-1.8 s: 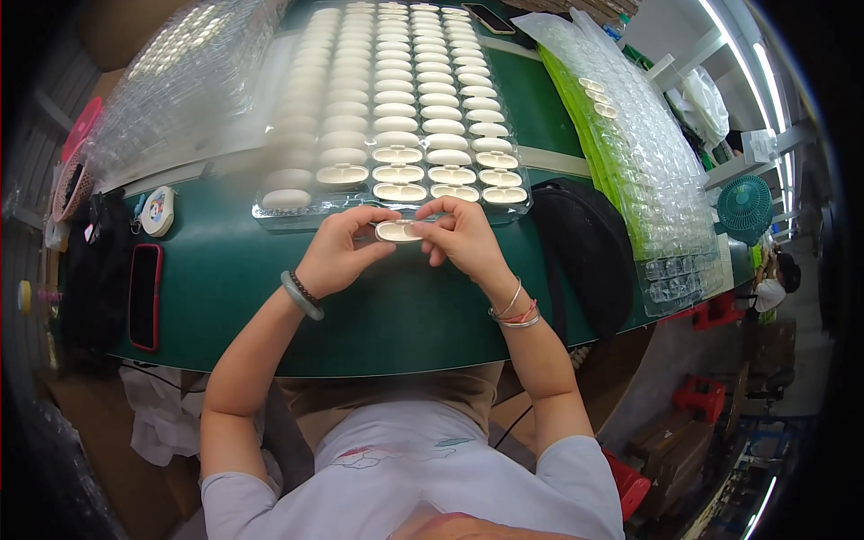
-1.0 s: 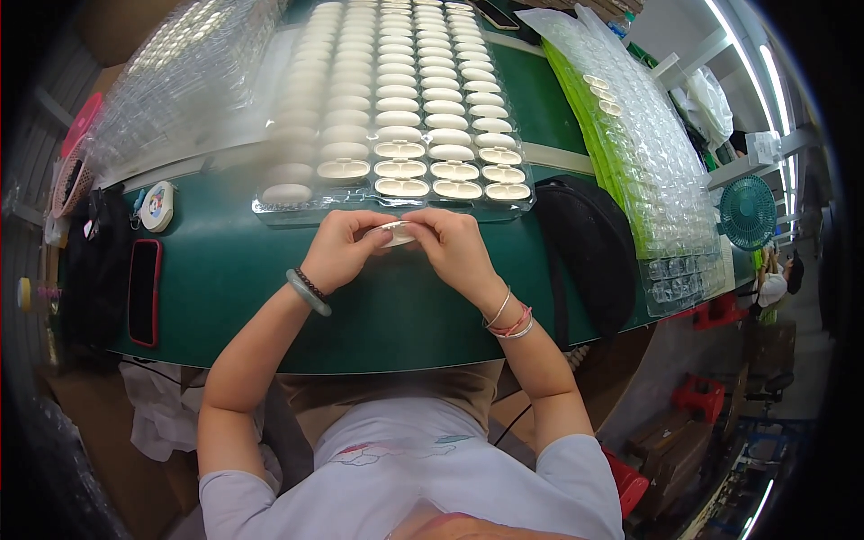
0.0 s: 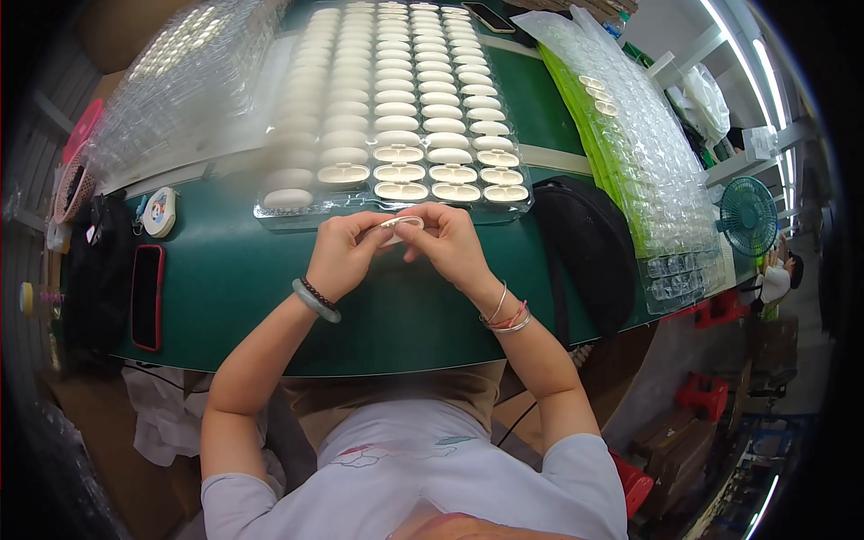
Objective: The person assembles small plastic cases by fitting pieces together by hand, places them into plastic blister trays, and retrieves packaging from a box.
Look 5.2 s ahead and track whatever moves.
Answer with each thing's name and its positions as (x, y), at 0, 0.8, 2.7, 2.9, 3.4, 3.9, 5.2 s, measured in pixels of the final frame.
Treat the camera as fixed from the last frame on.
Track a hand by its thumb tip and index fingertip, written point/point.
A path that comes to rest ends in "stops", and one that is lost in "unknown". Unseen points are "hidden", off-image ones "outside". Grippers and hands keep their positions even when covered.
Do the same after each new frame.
white oval case with insert: (401, 227) (392, 225) (341, 195) stops
white oval case shell: (288, 198) (288, 198) (288, 198) (288, 198) (289, 196) (292, 196) (381, 227)
white oval case insert: (606, 108) (606, 108) (606, 108) (606, 108) (606, 108) (603, 105) (391, 221)
left hand: (389, 229)/(398, 219) (383, 221)/(395, 211) (296, 182)/(298, 175) (289, 198)/(292, 191) (277, 204)/(276, 189) (284, 205)/(279, 190) (386, 239)/(385, 209)
right hand: (400, 226)/(396, 220) (408, 216)/(393, 211) (410, 216)/(403, 203) (418, 213)/(408, 205) (594, 179)/(591, 168) (609, 103)/(605, 98) (410, 218)/(411, 216)

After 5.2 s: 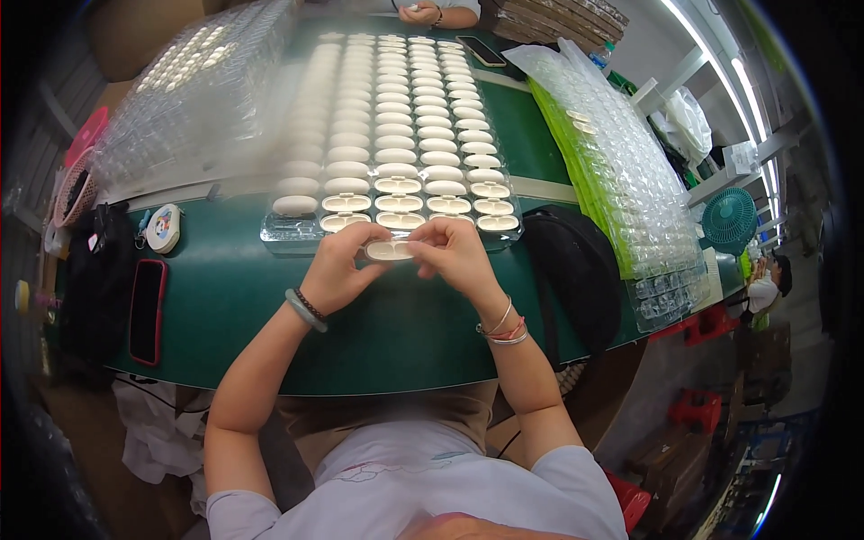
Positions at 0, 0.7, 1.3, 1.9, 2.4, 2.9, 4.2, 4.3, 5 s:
white oval case shell: (387, 252) (379, 251) (384, 251) (385, 249) (351, 227) (299, 223) (292, 224) stops
white oval case shell: (294, 205) (294, 205) (294, 205) (294, 205) (294, 205) (294, 205) (307, 176) (342, 192) (374, 225)
white oval case insert: (390, 248) (381, 247) (384, 247) (385, 247) (351, 225) (299, 220) (292, 223) stops
white oval case insert: (586, 127) (586, 127) (586, 127) (586, 127) (586, 127) (586, 127) (578, 106) (556, 105) (410, 228)
left hand: (386, 265)/(386, 237) (389, 255)/(392, 241) (381, 248)/(393, 239) (374, 244)/(381, 238) (332, 219)/(336, 211) (284, 203)/(287, 189) (289, 183)/(299, 168) (312, 189)/(328, 179) (354, 214)/(372, 212)
right hand: (409, 246)/(410, 244) (404, 242)/(401, 237) (402, 243)/(396, 234) (402, 242)/(396, 236) (412, 228)/(393, 235) (415, 232)/(402, 229) (581, 112)/(577, 110) (565, 113)/(557, 105) (421, 220)/(405, 214)

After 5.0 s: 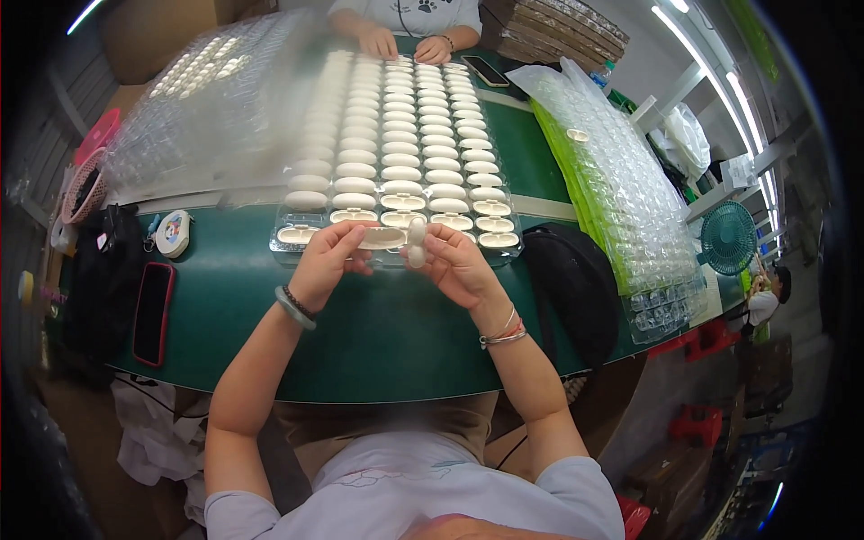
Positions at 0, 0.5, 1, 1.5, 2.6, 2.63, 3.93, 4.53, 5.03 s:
white oval case shell: (381, 239) (386, 246) (390, 252) (388, 260) (394, 258) (394, 258) (392, 254) (298, 214) (303, 216)
white oval case insert: (416, 243) (439, 232) (423, 243) (391, 257) (396, 256) (395, 255) (393, 252) (297, 213) (303, 215)
left hand: (362, 228)/(380, 227) (366, 233)/(384, 235) (369, 238)/(387, 242) (369, 239)/(394, 249) (377, 249)/(391, 248) (376, 249)/(391, 248) (360, 233)/(380, 244) (276, 200)/(275, 197) (297, 200)/(297, 189)
right hand: (426, 236)/(411, 229) (448, 234)/(436, 215) (432, 239)/(422, 239) (410, 266)/(402, 256) (406, 262)/(402, 244) (405, 262)/(400, 244) (422, 239)/(400, 256) (424, 241)/(403, 248) (430, 236)/(413, 241)

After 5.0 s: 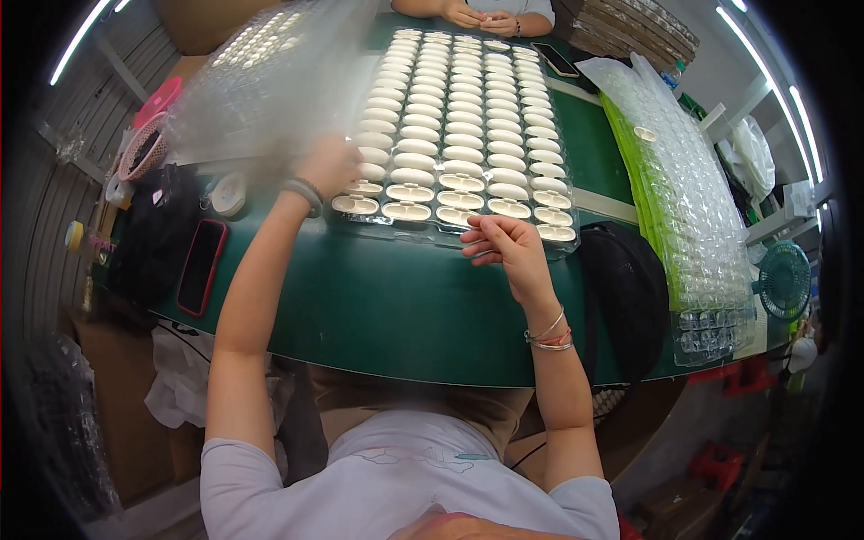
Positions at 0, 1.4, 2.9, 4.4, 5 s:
white oval case shell: (367, 171) (440, 207) (442, 214) (451, 247) (450, 251)
white oval case insert: (647, 134) (596, 74) (501, 224) (453, 245) (451, 249)
left hand: (357, 172)/(357, 161) (411, 184)/(440, 198) (422, 194)/(443, 202) (444, 216)/(463, 228) (452, 229)/(469, 236)
right hand: (485, 219)/(468, 222) (601, 83)/(597, 83) (510, 215)/(506, 195) (472, 242)/(486, 236) (473, 246)/(470, 238)

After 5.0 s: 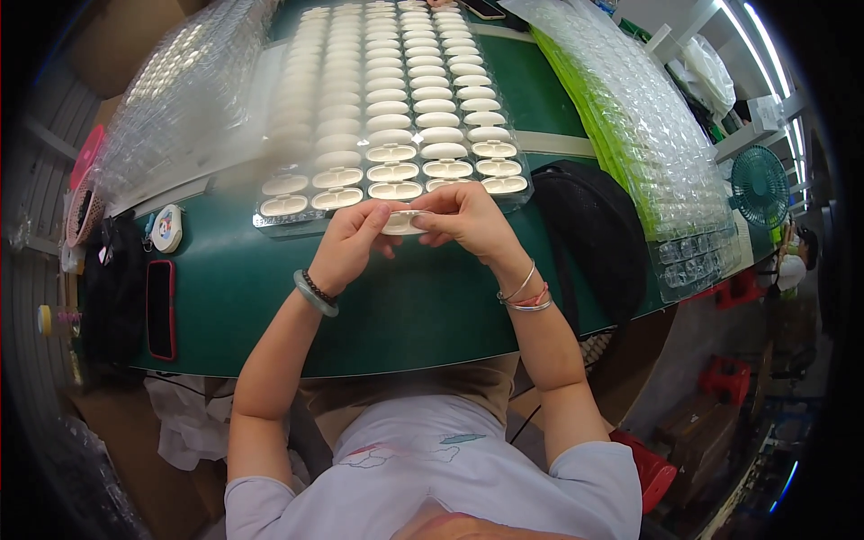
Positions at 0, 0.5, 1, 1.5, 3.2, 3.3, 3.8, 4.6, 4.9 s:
white oval case shell: (401, 224) (407, 229) (405, 223) (403, 217) (311, 155) stops
white oval case insert: (402, 221) (407, 226) (405, 220) (403, 214) (311, 154) stops
clear plastic blister tray: hidden hidden hidden hidden (658, 133) (658, 133) (657, 123) (548, 164) (522, 150)
left hand: (387, 206)/(409, 208) (398, 227)/(402, 225) (392, 220)/(399, 219) (382, 206)/(401, 216) (316, 172)/(317, 169) (329, 175)/(330, 172) (588, 189)/(573, 186) (412, 144)/(423, 98) (376, 144)/(390, 81)
right hand: (414, 218)/(410, 211) (413, 223)/(412, 220) (412, 212)/(406, 213) (419, 197)/(405, 204) (726, 266)/(728, 270) (723, 260)/(717, 263) (722, 265)/(721, 256) (733, 252)/(731, 245) (667, 160)/(676, 155)

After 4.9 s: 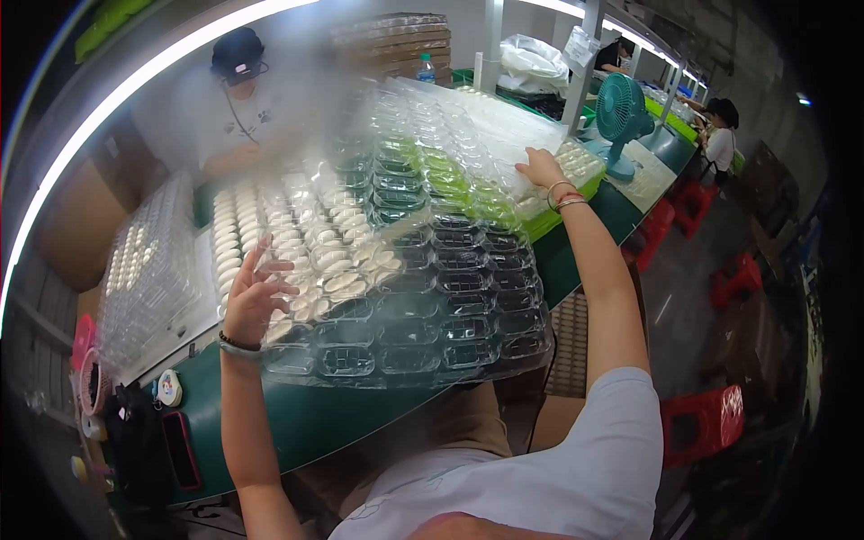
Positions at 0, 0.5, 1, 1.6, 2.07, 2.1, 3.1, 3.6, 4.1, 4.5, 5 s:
clear plastic blister tray: (398, 236) (325, 255) (144, 299) (130, 308) (126, 306) (130, 303) (121, 308) stops
white foam sheet: (486, 128) (476, 123) (445, 123) (439, 140) (402, 161) (400, 166) (261, 427) (288, 530) outside (230, 533) (225, 480)
left hand: (270, 285)/(267, 241) (222, 338)/(208, 284) (125, 427)/(104, 397) (86, 405)/(83, 392) (85, 412)/(89, 416) (85, 409)/(89, 416) (284, 476)/(258, 452) outside/(259, 532) outside (220, 513)/(213, 535) (231, 451)/(215, 442)
right hand: (517, 163)/(525, 152) (531, 156)/(535, 154) (560, 119)/(561, 110) (560, 142)/(571, 123) (593, 152)/(586, 143) (601, 155)/(594, 145) (306, 455)/(279, 412) (310, 536)/(278, 537) (280, 450)/(265, 446) (282, 452)/(269, 443) (308, 410)/(294, 403)

